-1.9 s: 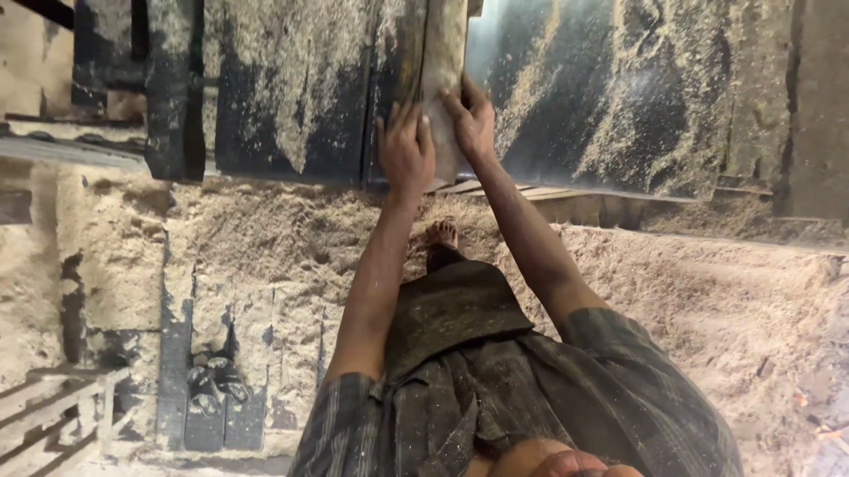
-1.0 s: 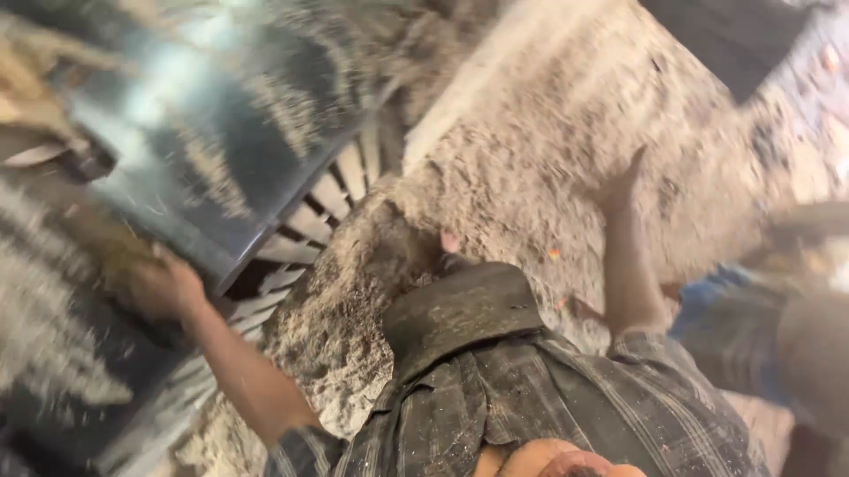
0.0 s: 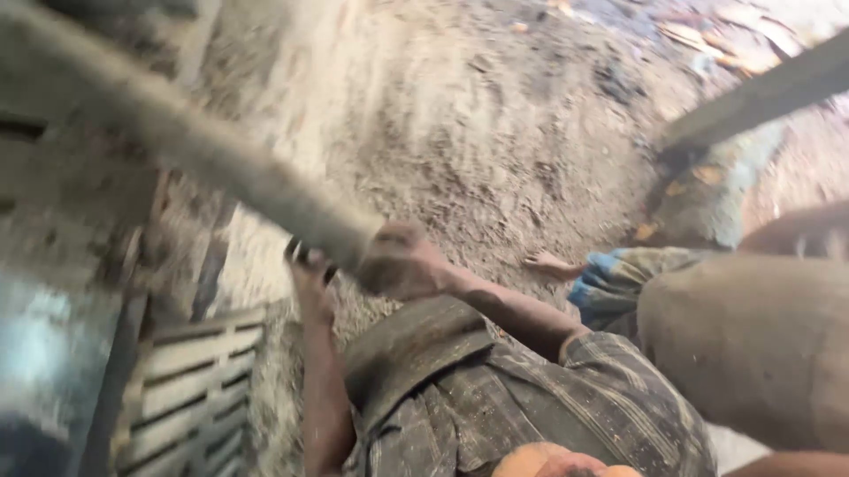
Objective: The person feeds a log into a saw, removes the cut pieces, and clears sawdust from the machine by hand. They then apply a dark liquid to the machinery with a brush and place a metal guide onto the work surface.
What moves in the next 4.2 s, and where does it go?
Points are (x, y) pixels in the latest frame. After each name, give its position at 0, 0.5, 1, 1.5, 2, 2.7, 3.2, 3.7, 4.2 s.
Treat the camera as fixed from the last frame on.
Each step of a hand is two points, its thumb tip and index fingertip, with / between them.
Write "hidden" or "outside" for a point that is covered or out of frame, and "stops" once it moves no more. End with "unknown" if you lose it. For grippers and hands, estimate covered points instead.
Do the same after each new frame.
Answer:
long grey cracked log: (199, 146) (310, 136) (320, 172) (274, 219) (230, 285) (185, 371) (259, 401) outside outside
left hand: (317, 252)/(295, 234) (421, 226)/(344, 195) (453, 260)/(365, 236) (346, 313)/(362, 283) (303, 342)/(246, 324) (340, 377)/(323, 353) outside outside outside
right hand: (388, 249)/(383, 218) (415, 188)/(391, 211) (455, 187)/(387, 197) (409, 372)/(354, 296) (330, 254)/(326, 239) (288, 362)/(300, 312) (364, 427)/(367, 401) outside outside

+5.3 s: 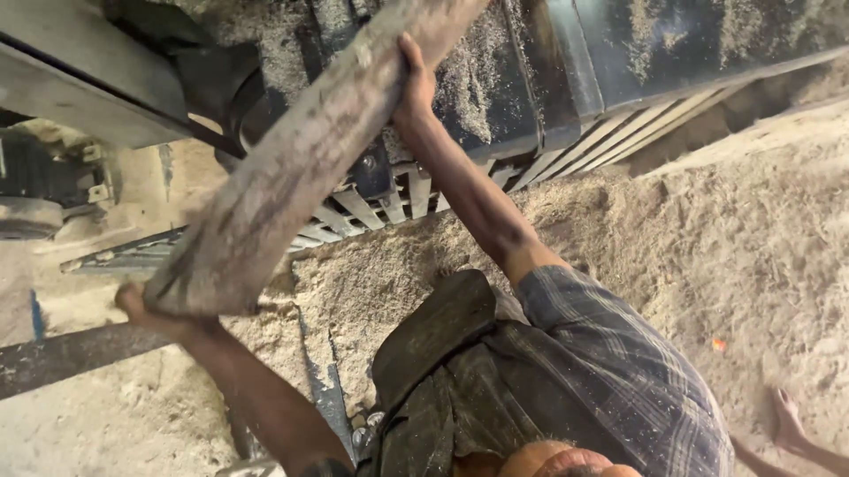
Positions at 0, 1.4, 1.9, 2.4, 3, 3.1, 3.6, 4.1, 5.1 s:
long grey cracked log: (318, 139) (548, 110) (498, 186) (501, 232) (502, 239) (503, 238) (502, 228) (478, 188) (432, 110)
left hand: (129, 285)/(141, 277) (552, 186)/(523, 150) (501, 280)/(520, 265) (548, 382)/(518, 332) (554, 383)/(523, 331) (555, 386)/(519, 333) (553, 380)/(522, 331) (530, 331)/(504, 289) (493, 208)/(469, 195)
right hand: (406, 38)/(398, 44) (585, 143)/(560, 146) (523, 294)/(545, 234) (543, 372)/(562, 294) (549, 371)/(563, 293) (551, 374)/(568, 296) (552, 369)/(563, 296) (531, 320)/(550, 255) (487, 195)/(510, 138)

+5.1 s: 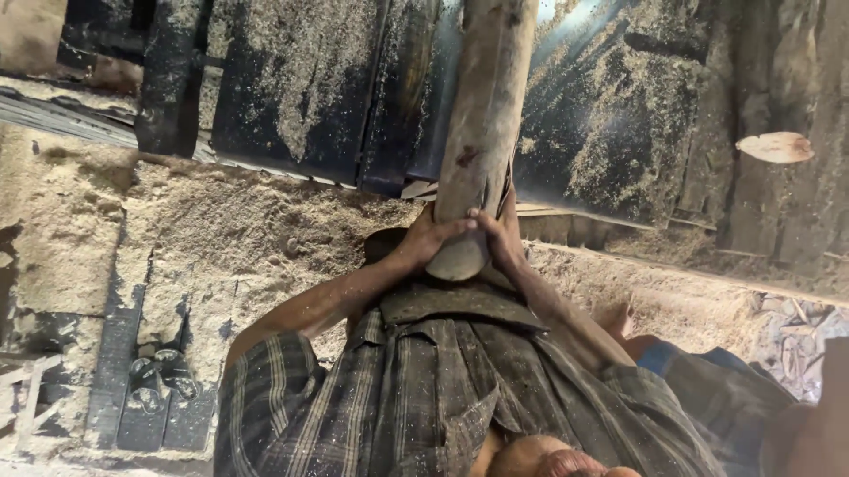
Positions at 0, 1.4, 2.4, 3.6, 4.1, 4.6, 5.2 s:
long grey cracked log: (487, 113) (486, 4) (643, 103) (493, 246) (449, 285) (448, 286) (457, 283)
left hand: (473, 225)/(445, 201) (332, 186)/(307, 213) (364, 128)/(330, 94) (441, 335)/(446, 347) (414, 423)/(417, 425) (411, 430)/(408, 416) (415, 432)/(414, 412)
right hand: (472, 212)/(509, 175) outside (436, 171)/(445, 142) (472, 358)/(509, 305) (438, 449)/(471, 377) (432, 457)/(472, 386) (434, 454)/(474, 386)

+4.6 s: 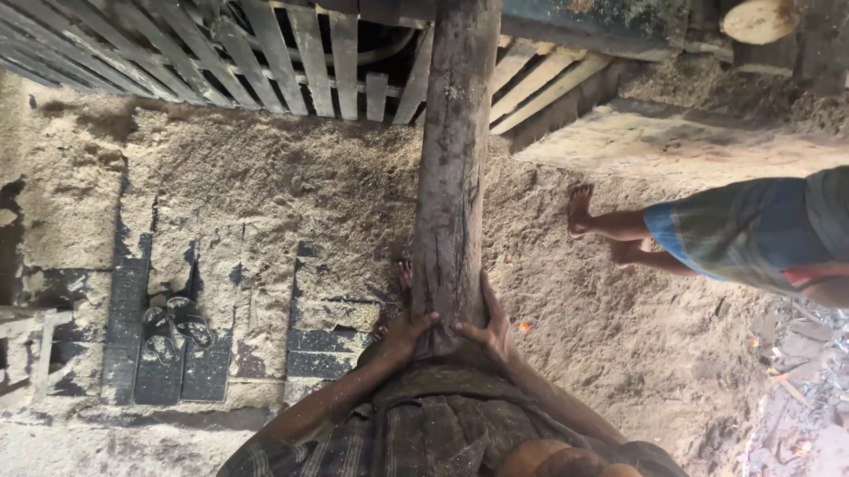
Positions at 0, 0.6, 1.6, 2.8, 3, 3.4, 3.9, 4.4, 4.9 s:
long grey cracked log: (454, 159) (463, 152) (469, 89) (495, 6) outside (471, 21) outside outside (494, 0)
left hand: (433, 315)/(430, 310) (437, 314)/(435, 303) (442, 249)/(434, 252) (468, 124)/(440, 98) (468, 96)/(472, 74) (448, 82)/(420, 57) (440, 133)/(416, 102) (435, 123)/(413, 102) (471, 80)/(480, 84)
right hand: (456, 331)/(489, 270) (457, 328)/(491, 271) (461, 262)/(496, 208) (503, 124)/(525, 89) (509, 81)/(533, 47) outside outside (581, 72)/(629, 66) (511, 74)/(511, 69)

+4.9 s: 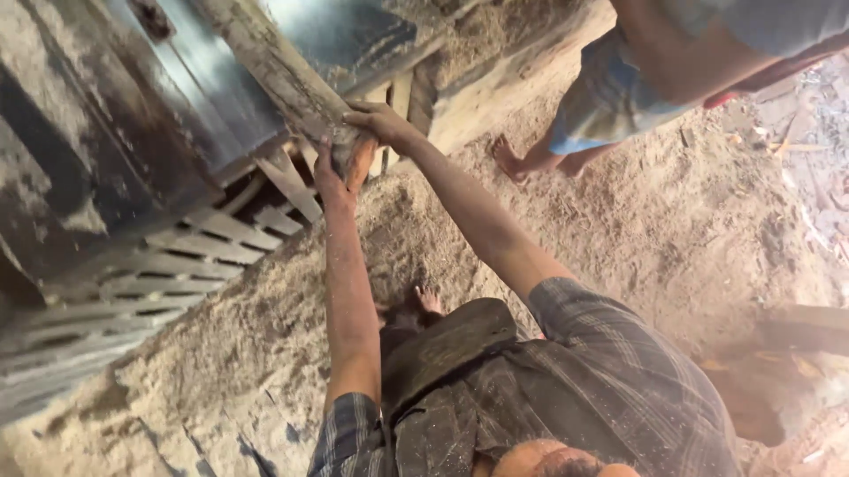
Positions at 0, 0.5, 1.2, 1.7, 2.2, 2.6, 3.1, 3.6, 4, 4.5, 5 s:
long grey cracked log: (285, 73) (344, 221) (330, 265) (349, 263) (322, 225) (329, 240) (319, 235) (280, 205) (262, 177) (235, 124) (205, 122)
left hand: (322, 139)/(335, 133) (407, 334)/(395, 315) (419, 367)/(386, 339) (459, 426)/(416, 380) (438, 410)/(404, 375) (427, 378)/(396, 345) (416, 369)/(366, 333) (380, 341)/(350, 310) (357, 305)/(319, 272) (291, 249)/(274, 223) (206, 178)/(181, 171)
right hand: (344, 115)/(347, 105) (352, 240)/(371, 179) (339, 275)/(356, 210) (379, 323)/(402, 242) (362, 324)/(383, 243) (343, 293)/(369, 224) (335, 256)/(354, 199) (417, 285)/(374, 254) (384, 244)/(350, 209) (351, 174)/(353, 178) outside

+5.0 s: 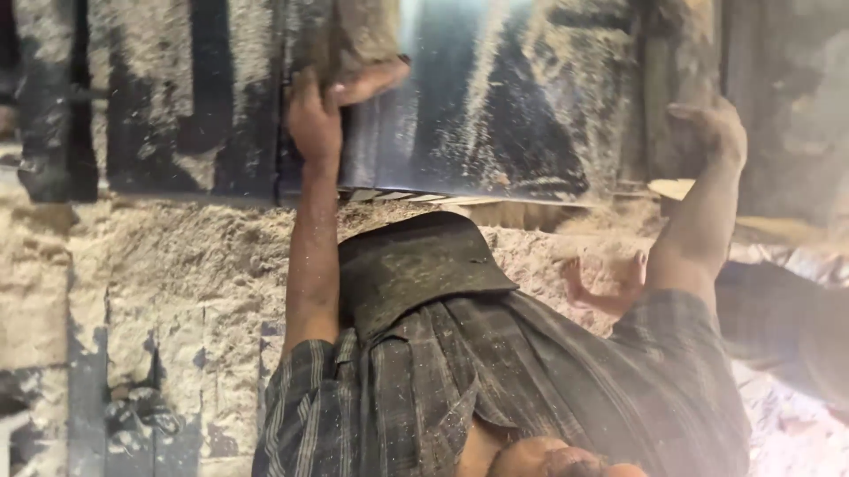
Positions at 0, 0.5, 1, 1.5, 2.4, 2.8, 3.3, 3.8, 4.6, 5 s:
long grey cracked log: (367, 40) (382, 6) hidden hidden hidden hidden hidden hidden hidden hidden
brown log with patchy bark: (683, 73) (633, 114) (555, 116) (485, 177) (384, 232) (386, 213) (386, 186) (388, 150) (403, 105) (402, 100)
left hand: (334, 84)/(317, 67) (515, 147)/(502, 113) (532, 162)/(502, 96) (456, 245)/(444, 220) (409, 360)/(390, 291) (407, 355)/(389, 288) (398, 319)/(389, 260) (397, 268)/(385, 226) (407, 161)/(399, 146) (398, 165)/(391, 172)
right hand: (681, 111)/(710, 107) (549, 166)/(578, 120) (515, 130)/(569, 100) (511, 217)/(481, 215) (404, 343)/(449, 264) (401, 334)/(450, 259) (397, 298)/(448, 227) (397, 249)/(447, 181) (403, 150)/(456, 85) (418, 148)/(443, 116)

